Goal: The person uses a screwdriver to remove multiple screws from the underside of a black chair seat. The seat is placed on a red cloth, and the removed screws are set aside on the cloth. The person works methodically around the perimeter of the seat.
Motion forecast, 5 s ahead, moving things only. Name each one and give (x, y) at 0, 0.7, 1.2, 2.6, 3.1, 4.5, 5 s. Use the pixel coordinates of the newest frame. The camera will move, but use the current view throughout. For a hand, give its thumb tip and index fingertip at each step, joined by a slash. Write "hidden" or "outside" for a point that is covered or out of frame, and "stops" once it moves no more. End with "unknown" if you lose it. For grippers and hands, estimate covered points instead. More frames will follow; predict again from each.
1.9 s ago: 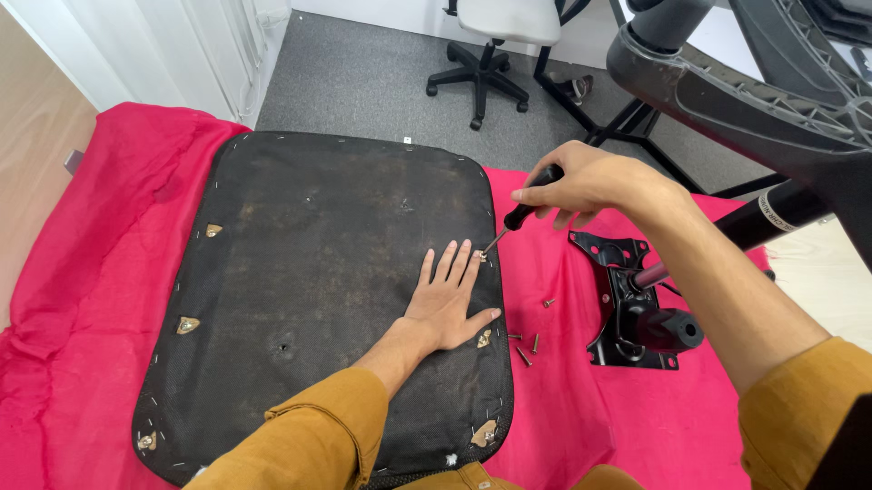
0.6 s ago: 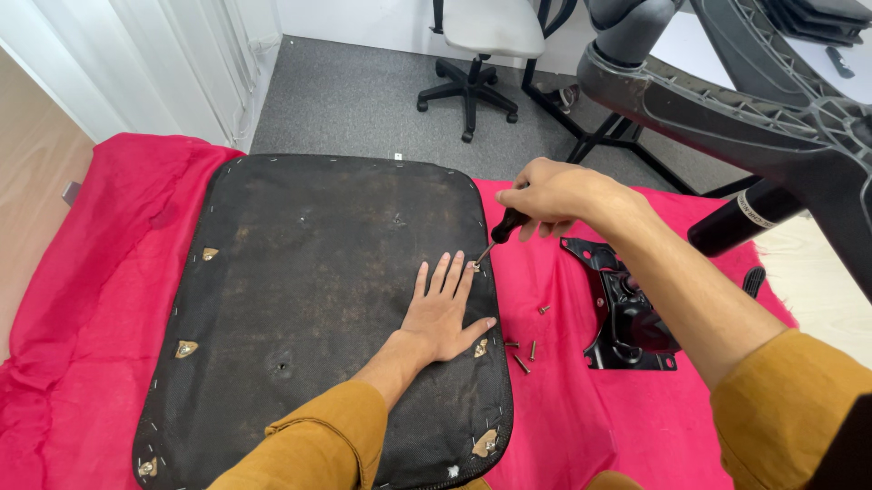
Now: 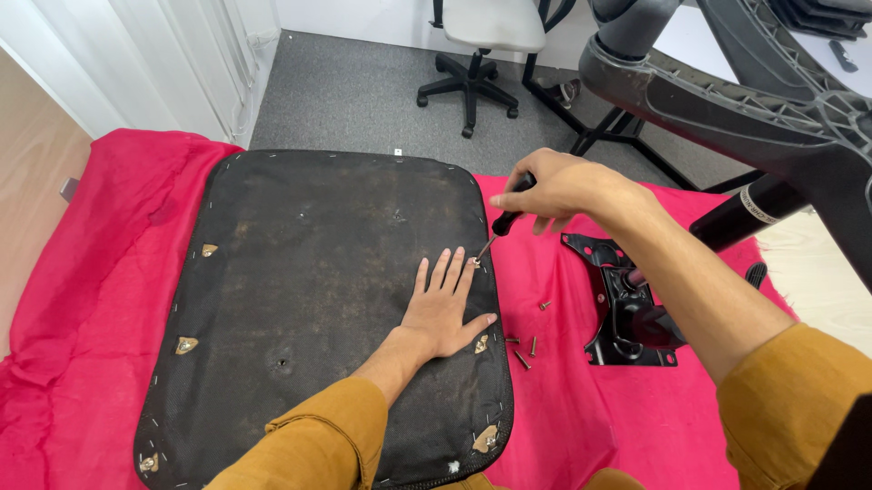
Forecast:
right hand: (497, 203)/(517, 201) (506, 194)/(522, 210) (531, 226)/(515, 209) (507, 220)/(504, 213) (500, 195)/(500, 182) (494, 187)/(503, 187) (504, 202)/(517, 210)

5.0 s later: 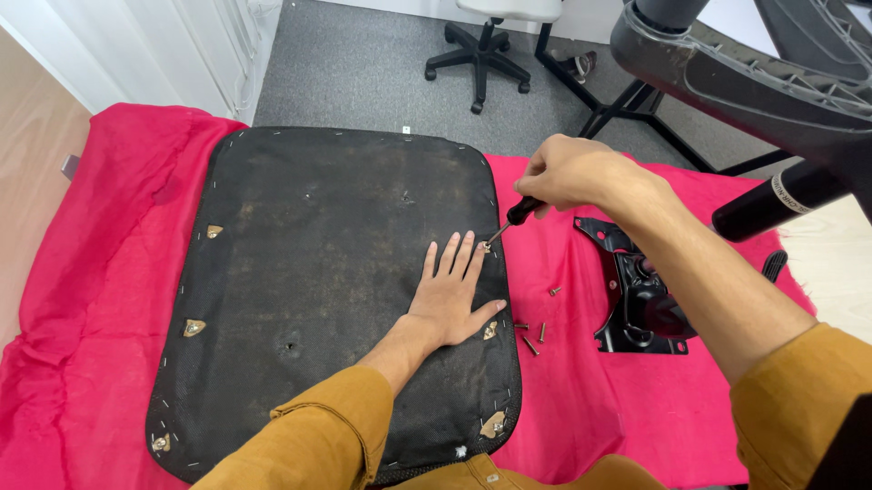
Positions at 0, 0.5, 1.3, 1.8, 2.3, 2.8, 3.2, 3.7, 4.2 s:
right hand: (522, 187)/(534, 194) (498, 184)/(525, 176) (523, 186)/(529, 177) (514, 157)/(524, 167) (523, 190)/(516, 166) (509, 157)/(527, 172) (533, 170)/(539, 185) (510, 164)/(526, 179) (524, 191)/(516, 169)

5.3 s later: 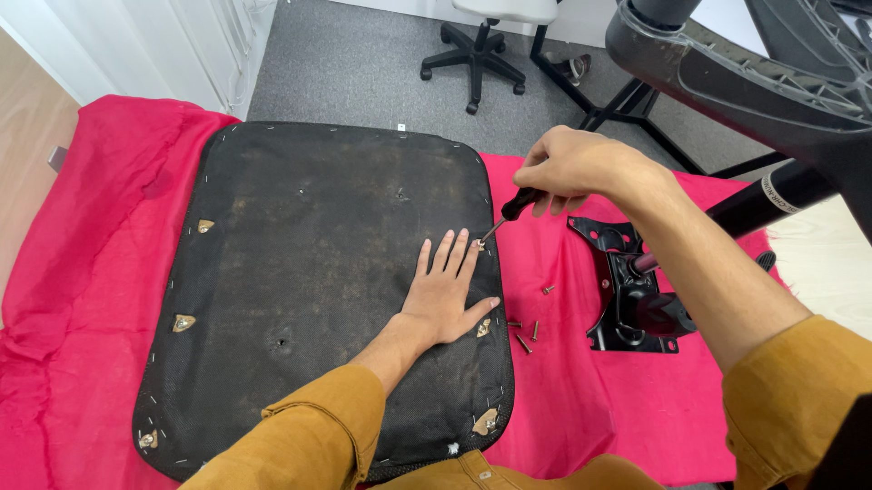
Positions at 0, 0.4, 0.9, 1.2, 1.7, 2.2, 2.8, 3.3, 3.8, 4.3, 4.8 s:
right hand: (523, 179)/(531, 189) (507, 184)/(523, 196) (516, 191)/(528, 208) (519, 193)/(530, 201) (504, 197)/(525, 200) (523, 193)/(526, 173) (512, 148)/(532, 175) (517, 183)/(541, 184) (526, 209)/(534, 183) (520, 139)/(545, 160) (522, 177)/(521, 157)

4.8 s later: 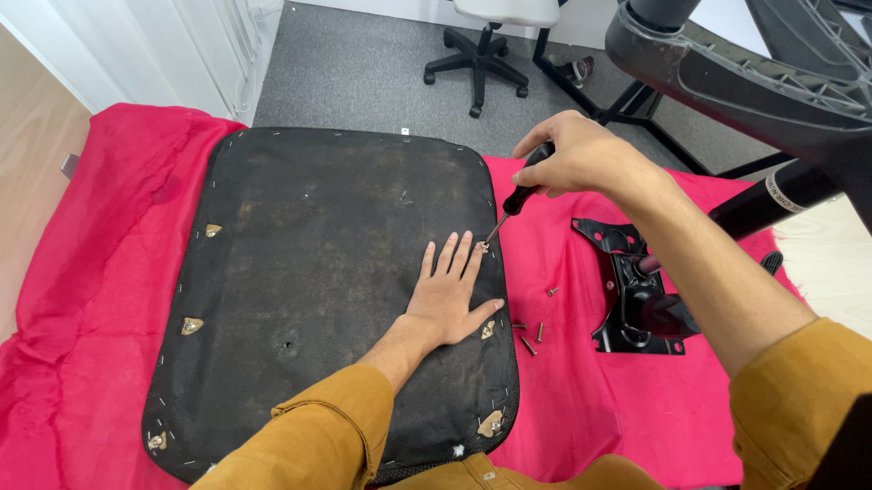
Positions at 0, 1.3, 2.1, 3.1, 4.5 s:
right hand: (525, 179)/(524, 158) (497, 148)/(492, 163) (518, 173)/(524, 178) (527, 181)/(534, 181) (525, 190)/(530, 198)

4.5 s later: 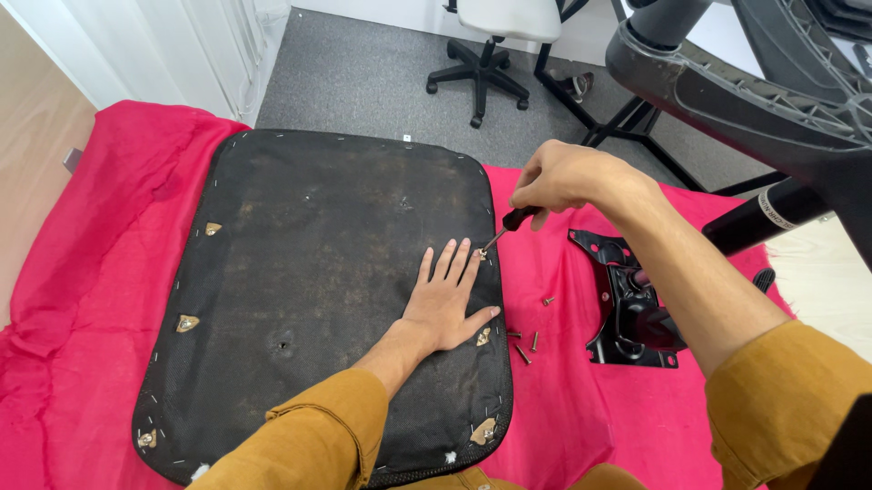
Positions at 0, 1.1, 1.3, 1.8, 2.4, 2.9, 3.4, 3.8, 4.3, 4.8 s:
right hand: (521, 201)/(526, 209) (516, 153)/(524, 169) (525, 157)/(524, 167) (568, 162)/(547, 161) (554, 143)/(522, 181) (575, 137)/(527, 176) (532, 146)/(522, 166) (551, 142)/(520, 163) (582, 149)/(548, 172) (582, 135)/(533, 164)

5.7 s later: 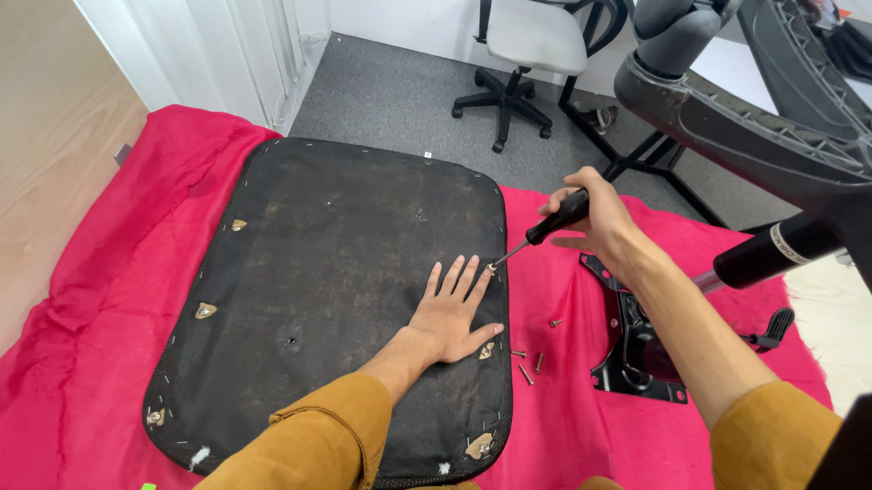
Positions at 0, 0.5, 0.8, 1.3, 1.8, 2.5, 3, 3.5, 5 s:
black-handled screwdriver: (541, 230) (531, 230) (531, 230) (535, 233) (530, 229) (517, 219) stops
left hand: (499, 328)/(483, 269) (497, 328)/(482, 269) (497, 327)/(480, 269) (495, 326)/(480, 268) (500, 260)/(500, 253) (502, 262)/(492, 257) (499, 267)/(490, 260) (497, 271)/(487, 264) (494, 268)/(498, 266)
right hand: (572, 174)/(555, 208) (541, 198)/(550, 220) (542, 210)/(545, 214) (554, 237)/(537, 223) (530, 202)/(539, 199) (529, 171)/(522, 179) (524, 156)/(532, 199) (524, 180)/(537, 214) (507, 197)/(513, 191)

